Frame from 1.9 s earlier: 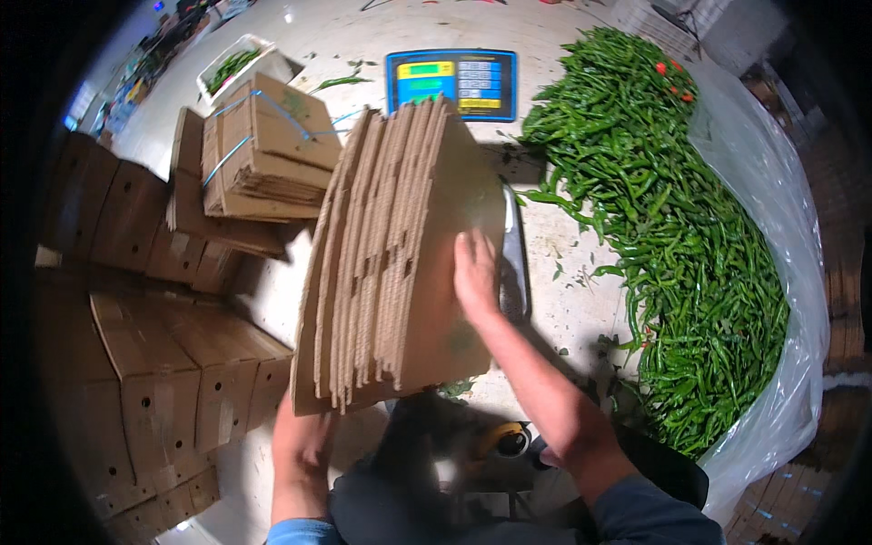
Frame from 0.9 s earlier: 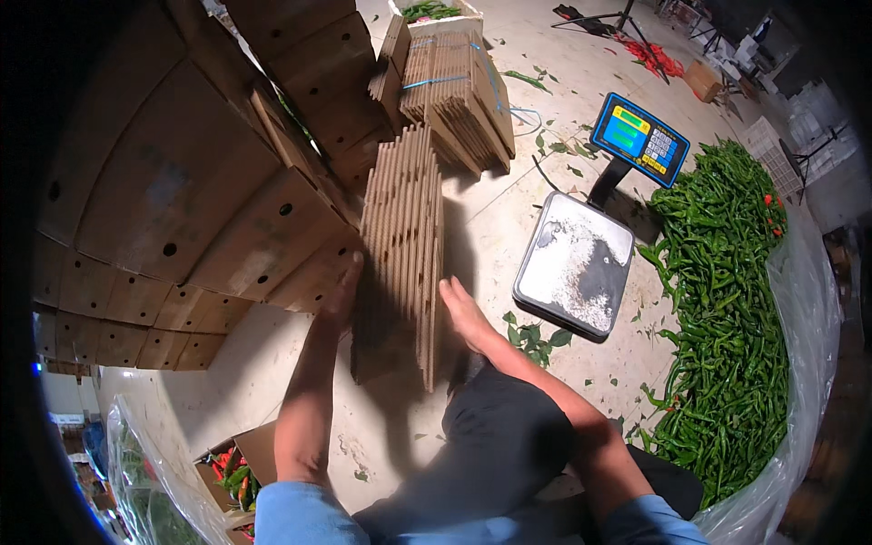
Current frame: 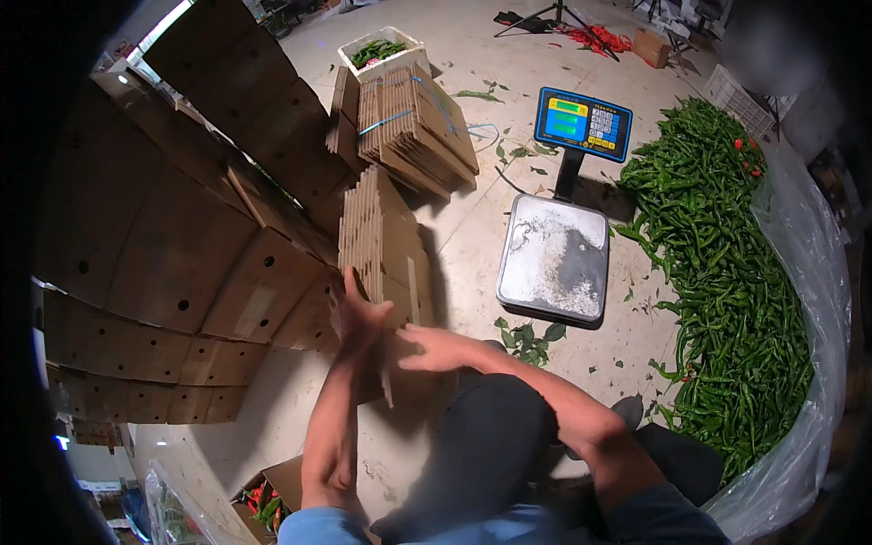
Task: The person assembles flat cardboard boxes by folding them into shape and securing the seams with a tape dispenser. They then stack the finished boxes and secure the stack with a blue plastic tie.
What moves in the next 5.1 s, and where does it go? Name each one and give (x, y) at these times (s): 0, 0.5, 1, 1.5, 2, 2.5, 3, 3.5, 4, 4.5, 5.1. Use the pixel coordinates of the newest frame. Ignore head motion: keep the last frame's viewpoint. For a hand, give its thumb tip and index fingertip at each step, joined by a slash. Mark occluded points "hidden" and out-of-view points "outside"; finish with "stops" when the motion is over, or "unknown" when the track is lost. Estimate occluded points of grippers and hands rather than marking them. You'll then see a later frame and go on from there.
loose stack of flattened cardboard boxes: (381, 272) (382, 309) (385, 331) (380, 349) (381, 382) (400, 319) stops
thick bundle of flattened cardboard boxes: (416, 125) (416, 125) (416, 125) (416, 125) (416, 125) (416, 125) (411, 129) (412, 126) (427, 126) (470, 176) (448, 166)
blue plastic strap: (386, 120) (386, 120) (386, 120) (386, 120) (386, 120) (386, 120) (380, 127) (407, 119) (422, 118) (475, 192) (452, 165)
blue plastic strap: (392, 82) (392, 82) (392, 82) (392, 82) (392, 82) (392, 82) (384, 86) (393, 82) (410, 79) (458, 119) (407, 97)
blue plastic strap loop: (477, 134) (477, 134) (477, 134) (477, 134) (477, 134) (477, 134) (476, 130) (478, 132) (485, 130) (526, 144) hidden
left hand: (387, 307)/(349, 269) (382, 363)/(342, 312) (390, 451)/(344, 442) (387, 441)/(376, 438) (388, 460)/(383, 457) (389, 365)/(387, 364) (390, 131)/(362, 136) (395, 120)/(371, 135) (433, 117)/(426, 115) (432, 133)/(433, 159) (425, 124)/(440, 136)
right hand: (406, 366)/(405, 329) (478, 302)/(491, 287) (444, 189)/(438, 201) (384, 226)/(374, 237) (408, 226)/(398, 243) (454, 286)/(456, 282) (485, 224)/(489, 222) (424, 115)/(443, 122) (447, 110)/(448, 113) (519, 143)/(499, 159) (490, 113)/(473, 123)

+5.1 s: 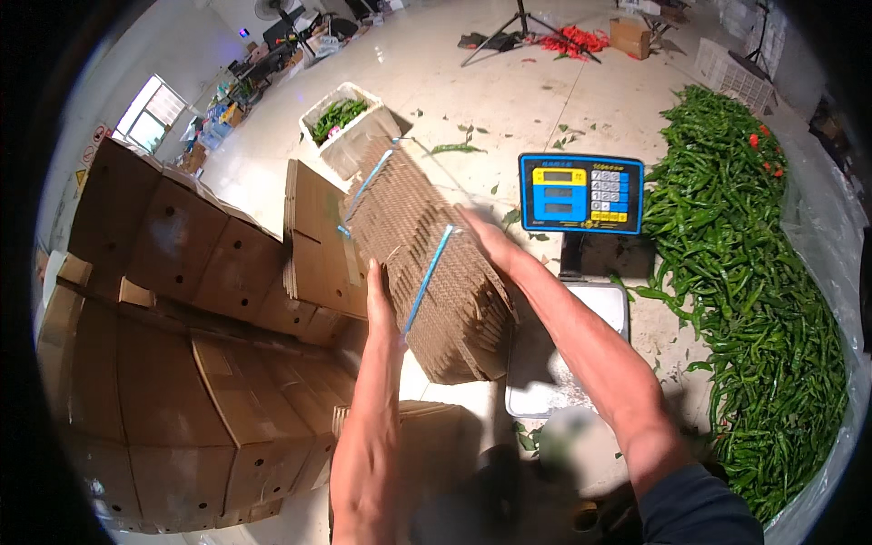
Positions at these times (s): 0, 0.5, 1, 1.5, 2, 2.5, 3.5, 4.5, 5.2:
thick bundle of flattened cardboard boxes: (429, 266) (499, 338) (551, 372) (542, 396) (537, 403) (532, 363) (581, 363) (555, 360) (541, 346)
blue plastic strap: (429, 278) (507, 474) (555, 482) (551, 518) (557, 506) (542, 452) (597, 462) (532, 486) (527, 494)
blue plastic strap: (368, 184) (479, 246) (603, 339) (596, 382) (592, 365) (606, 300) (628, 327) (642, 378) (612, 339)
blue plastic strap loop: hidden hidden (631, 330) (625, 374) (624, 374) (617, 360) hidden hidden hidden
left hand: (374, 262)/(402, 258) (464, 441)/(468, 400) (554, 484)/(510, 397) (577, 466)/(532, 399) (570, 435)/(547, 409) (592, 381)/(545, 331) (556, 475)/(559, 465) (605, 513)/(595, 502) (585, 515)/(585, 508)
right hand: (457, 214)/(441, 223) (620, 446)/(611, 361) (632, 485)/(633, 421) (608, 503)/(614, 449) (638, 453)/(625, 414) (626, 403)/(622, 382) (623, 408)/(652, 364) unknown

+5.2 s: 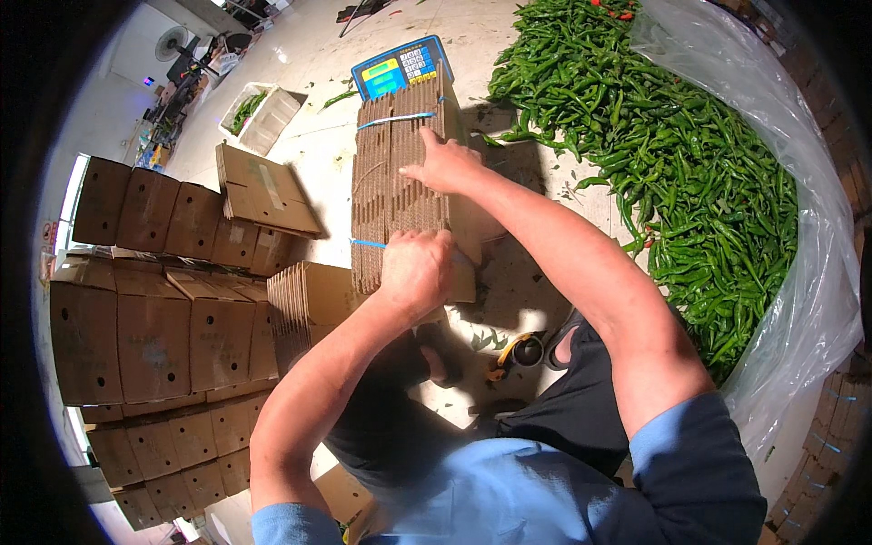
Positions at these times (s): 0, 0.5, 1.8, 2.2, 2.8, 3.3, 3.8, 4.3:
thick bundle of flattened cardboard boxes: (406, 184) (400, 198) (414, 195) (411, 193) (415, 194) (411, 198) (392, 209) (390, 208)
blue plastic strap: (373, 244) (423, 282) (436, 284) (442, 274) (457, 281) (440, 296) (422, 312) (422, 306)
blue plastic strap: (395, 119) (395, 120) (398, 108) (412, 106) (417, 104) (414, 113) (385, 127) (379, 124)
left hand: (445, 266)/(436, 253) (406, 303)/(395, 277) (409, 296)/(395, 288) (427, 281)/(417, 281) (443, 294)/(413, 271) (431, 303)/(387, 258) (410, 316)/(358, 260) (408, 312)/(353, 260)
right hand: (402, 173)/(428, 127) (409, 169)/(433, 125) (442, 141)/(461, 111) (446, 129)/(462, 103) (447, 126)/(464, 100) (433, 152)/(454, 122) (380, 215)/(417, 157) (359, 218)/(407, 154)

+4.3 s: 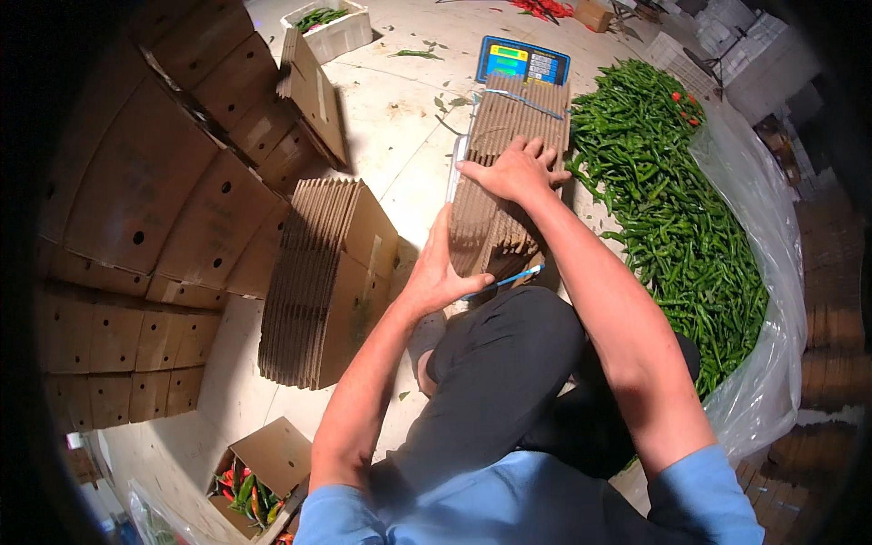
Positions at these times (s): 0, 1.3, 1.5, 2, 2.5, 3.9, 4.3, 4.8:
thick bundle of flattened cardboard boxes: (511, 177) (504, 190) (504, 193) (502, 191) (497, 195) (511, 163) (516, 162) (530, 147)
blue plastic strap: (507, 281) (500, 290) (487, 321) (411, 357) (365, 427) hidden hidden (442, 145)
blue plastic strap: (520, 101) (523, 104) (523, 104) (523, 104) (523, 104) (537, 105) (559, 104) (520, 81)
left hand: (490, 281)/(446, 205) (464, 296)/(471, 303) (448, 334)/(448, 339) (364, 419)/(370, 423) (356, 489)/(355, 492) (516, 106)/(525, 88) (531, 103)/(531, 101) (544, 102)/(552, 102)
right hand: (466, 169)/(532, 141) (467, 167)/(529, 135) (465, 167)/(527, 135) (468, 167)/(527, 133) (470, 163)/(527, 133) (459, 177)/(519, 148) (459, 178)/(514, 146) (460, 185)/(514, 157)

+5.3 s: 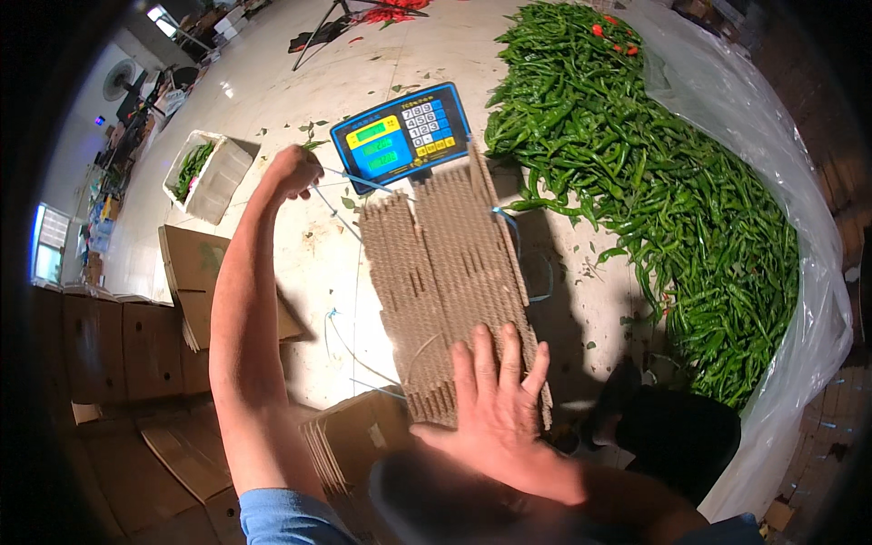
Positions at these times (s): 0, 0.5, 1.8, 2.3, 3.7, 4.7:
thick bundle of flattened cardboard boxes: (452, 293) (445, 311) (447, 324) (476, 327) (440, 322) (454, 330)
blue plastic strap: (341, 191) (287, 204) (337, 341) hidden hidden hidden
blue plastic strap loop: (529, 259) (529, 259) (529, 259) (529, 259) hidden (669, 226)
left hand: (310, 168)/(317, 171) (218, 196)/(220, 193) (329, 191)/(307, 183) (498, 292)/(409, 236) (482, 307)/(386, 258) (443, 300)/(366, 251)
right hand: (421, 431)/(464, 352) (442, 455)/(485, 374) (424, 429)/(465, 346) (446, 405)/(453, 375) (441, 80)/(438, 81) (729, 200)/(724, 207)

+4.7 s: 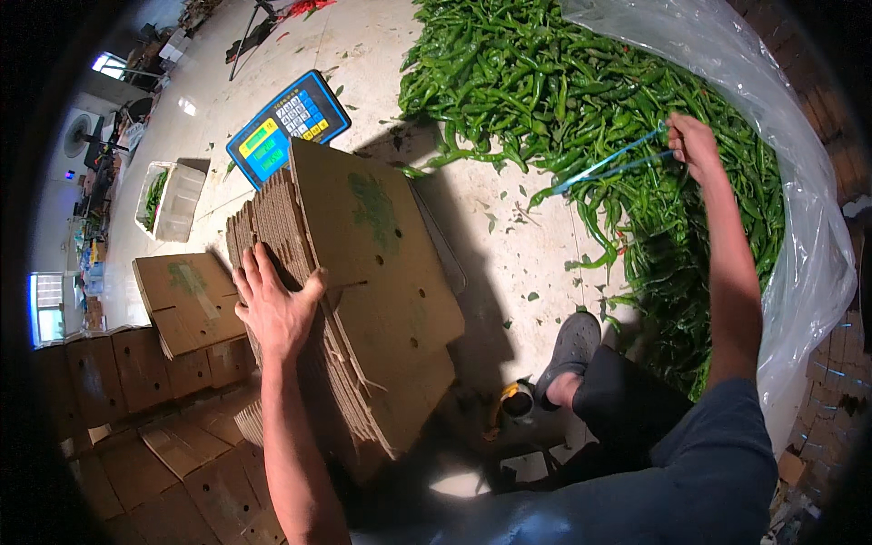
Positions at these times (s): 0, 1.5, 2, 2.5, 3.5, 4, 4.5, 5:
thick bundle of flattened cardboard boxes: (341, 300) (314, 256) (312, 262) (341, 310) (342, 317) (341, 316) (346, 321) (348, 322)
blue plastic strap loop: (613, 159) (613, 477) (608, 492) hidden hidden hidden hidden hidden
flat cardboard box with green print: (381, 266) (332, 239) (329, 236) (376, 264) (476, 228) (493, 214) (525, 231) (574, 239)
left hand: (322, 274)/(256, 244) (256, 214)/(243, 187) (257, 213)/(243, 196) (311, 243)/(260, 216) (329, 249)/(264, 226) (329, 251)/(265, 228) (321, 252)/(256, 227) (319, 255)/(256, 227)
right hand: (678, 120)/(674, 129) (603, 528)/(605, 525) (592, 459)/(613, 446) (635, 434)/(642, 424) (510, 299)/(511, 287) (567, 299)/(562, 266) (596, 284)/(584, 272) (551, 299)/(522, 298)

